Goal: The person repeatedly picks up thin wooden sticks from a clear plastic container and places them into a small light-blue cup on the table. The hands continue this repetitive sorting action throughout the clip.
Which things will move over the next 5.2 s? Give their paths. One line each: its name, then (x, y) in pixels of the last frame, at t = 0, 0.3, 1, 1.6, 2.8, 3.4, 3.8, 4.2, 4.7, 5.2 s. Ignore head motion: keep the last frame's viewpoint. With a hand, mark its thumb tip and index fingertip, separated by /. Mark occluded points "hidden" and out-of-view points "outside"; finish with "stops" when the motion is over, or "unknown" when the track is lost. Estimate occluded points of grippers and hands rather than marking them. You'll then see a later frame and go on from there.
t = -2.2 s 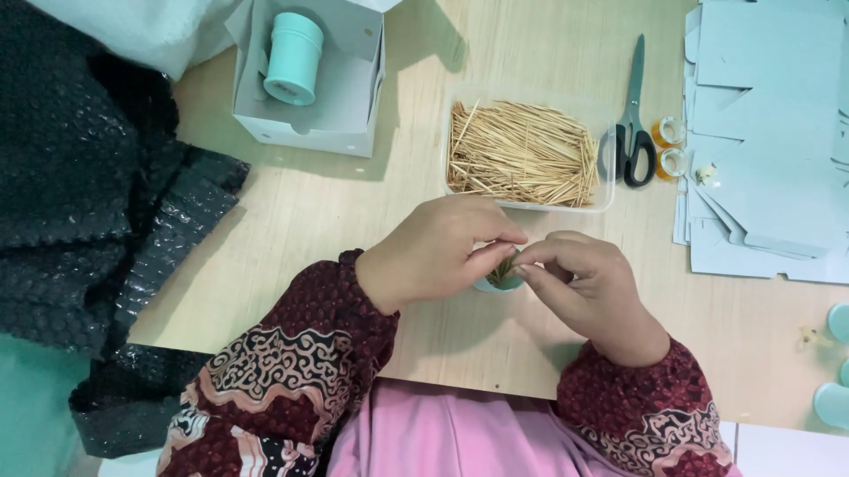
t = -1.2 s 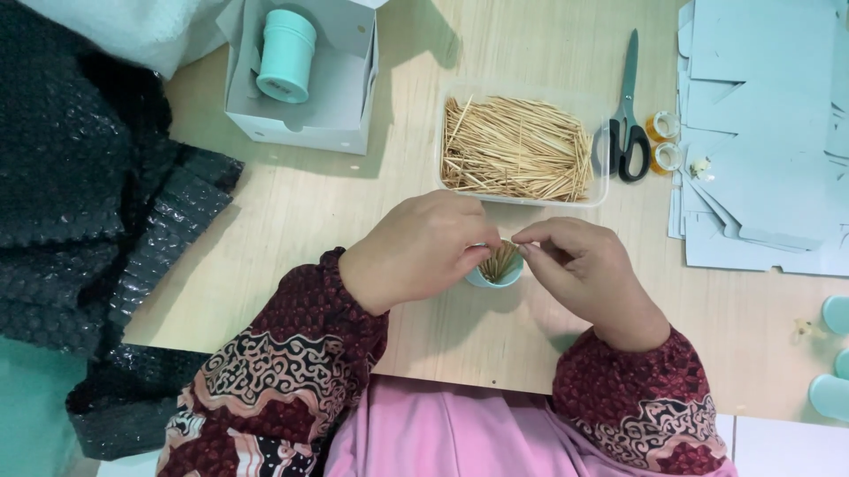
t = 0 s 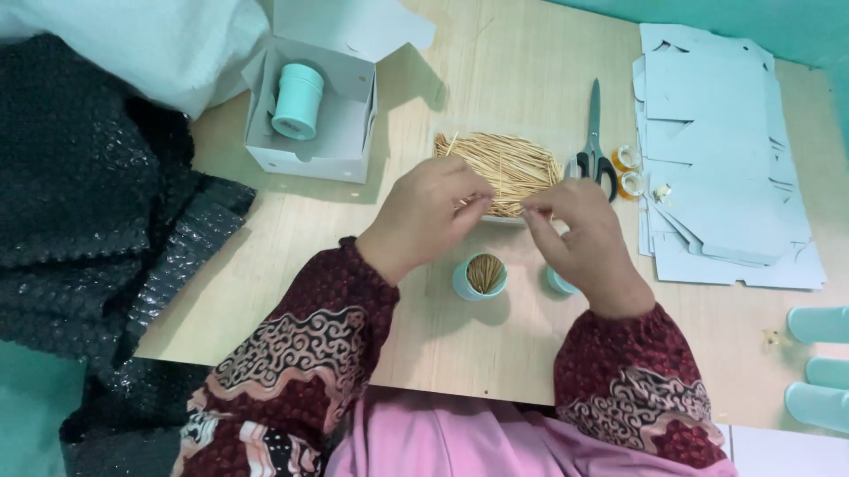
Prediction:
small bunch of wooden toothpicks: hidden hidden hidden (496, 171) (496, 173) (483, 171) (486, 182) (495, 190) (505, 206) (510, 207)
left hand: (485, 199)/(491, 196) (480, 185)/(475, 185) (465, 183)/(466, 179) (481, 174)/(483, 168) (488, 161)/(491, 164) (488, 163)/(486, 175) (486, 165)/(482, 173) (501, 184)/(499, 186) (503, 204)/(507, 202) (509, 214)/(515, 203)
right hand: (525, 211)/(519, 201) (505, 170)/(509, 175) (500, 185)/(498, 182) (508, 179)/(503, 176) (502, 181)/(502, 180) (482, 233)/(497, 163) (489, 228)/(499, 182) (489, 220)/(507, 196) (485, 235)/(516, 147) (482, 248)/(515, 166)

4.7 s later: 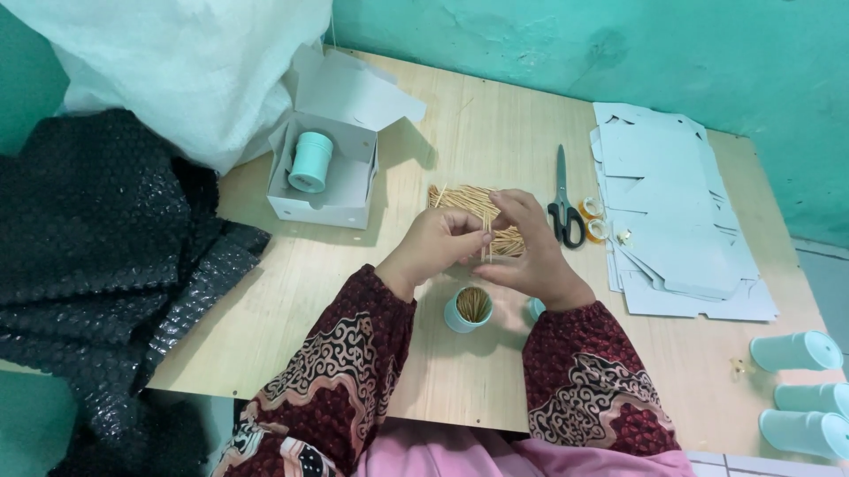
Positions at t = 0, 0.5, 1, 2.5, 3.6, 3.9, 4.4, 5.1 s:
small bunch of wooden toothpicks: (487, 242) (491, 243) (490, 243) (494, 289) (479, 291) (475, 293) hidden hidden
left hand: (485, 241)/(488, 240) (490, 249)/(495, 240) (497, 246)/(496, 241) (495, 297)/(490, 293) (479, 318)/(484, 276) (476, 309)/(483, 276) (473, 304)/(481, 278) (471, 305)/(475, 292)
right hand: (470, 267)/(492, 193) (468, 278)/(492, 207) (466, 281)/(492, 207) (498, 285)/(496, 286) (487, 289)/(477, 285) (484, 296)/(474, 289) (499, 287)/(484, 279) (487, 295)/(474, 289)

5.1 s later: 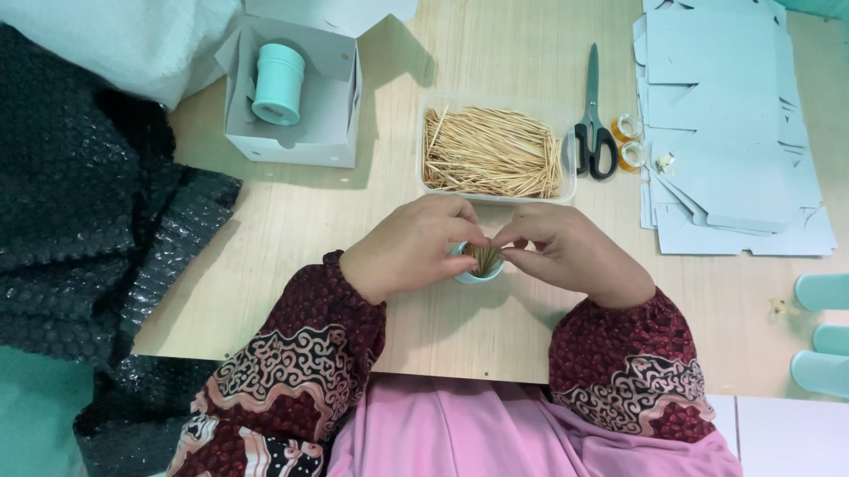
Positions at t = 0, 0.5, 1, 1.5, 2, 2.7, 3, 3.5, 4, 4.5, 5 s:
small bunch of wooden toothpicks: hidden hidden hidden hidden (500, 142) (525, 144) (517, 135) (517, 141) (512, 141) (520, 161) (513, 223)
left hand: (479, 263)/(483, 247) (486, 245)/(490, 238) (486, 130)/(498, 132) (490, 156)/(487, 157) (485, 142)/(492, 135) (521, 155)/(523, 151) (517, 145)/(517, 143) (518, 152)/(518, 146) (517, 145)/(519, 140) (512, 166)/(511, 163) (514, 230)/(520, 220)
right hand: (498, 252)/(483, 246) (503, 247)/(486, 235) (514, 138)/(510, 139) (507, 162)/(510, 158) (515, 147)/(510, 142) (512, 152)/(530, 117) (483, 190)/(520, 83) (486, 185)/(516, 101) (490, 185)/(518, 101) (496, 212)/(537, 123) (516, 226)/(513, 212)

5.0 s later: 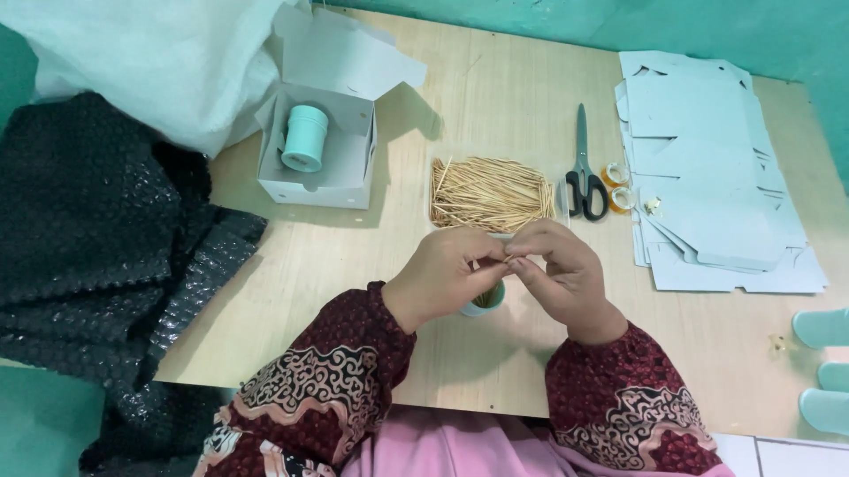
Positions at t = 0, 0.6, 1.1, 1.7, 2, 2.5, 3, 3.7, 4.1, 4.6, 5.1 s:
small bunch of wooden toothpicks: (508, 258) (508, 270) (490, 283) (479, 288) (480, 285) hidden hidden hidden hidden hidden hidden
left hand: (509, 265)/(514, 256) (511, 274)/(513, 270) (480, 256)/(489, 254) (474, 305)/(491, 265) (475, 307)/(490, 262) (481, 289)/(483, 265) (484, 260)/(488, 266) (484, 252)/(477, 269) (474, 262)/(476, 273) stops
right hand: (510, 261)/(508, 249) (513, 265)/(513, 263) (494, 281)/(495, 279) (485, 286)/(477, 283) (487, 284)/(476, 280) (496, 276)/(483, 271) (500, 280)/(484, 271) (494, 270)/(483, 261) (496, 262)/(476, 264) (499, 266)/(475, 274) (509, 260)/(483, 270)

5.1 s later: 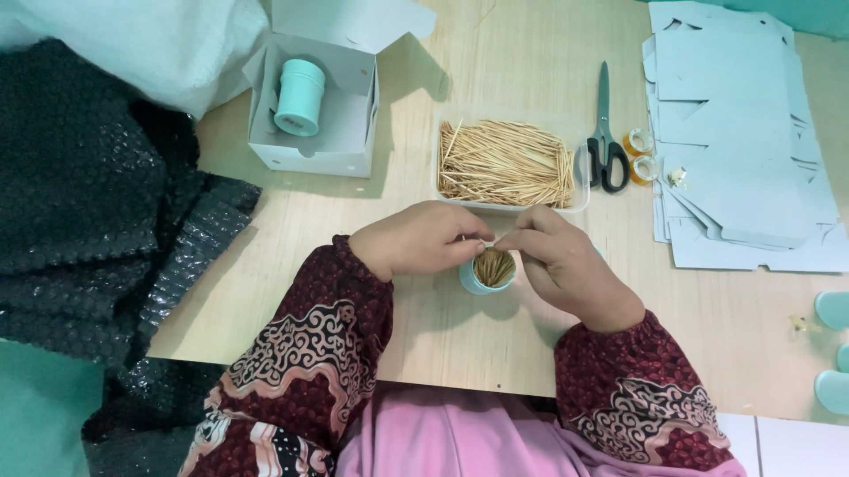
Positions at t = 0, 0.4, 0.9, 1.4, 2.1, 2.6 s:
left hand: (487, 246)/(491, 248) (506, 184)/(517, 183) (493, 149)/(501, 149) (485, 152)/(488, 157) (472, 140)/(500, 118) (525, 151)/(526, 138)
right hand: (527, 237)/(497, 248) (529, 184)/(515, 188) (515, 171)/(512, 162) (519, 172)/(516, 175) (523, 169)/(518, 170) (531, 155)/(525, 158)

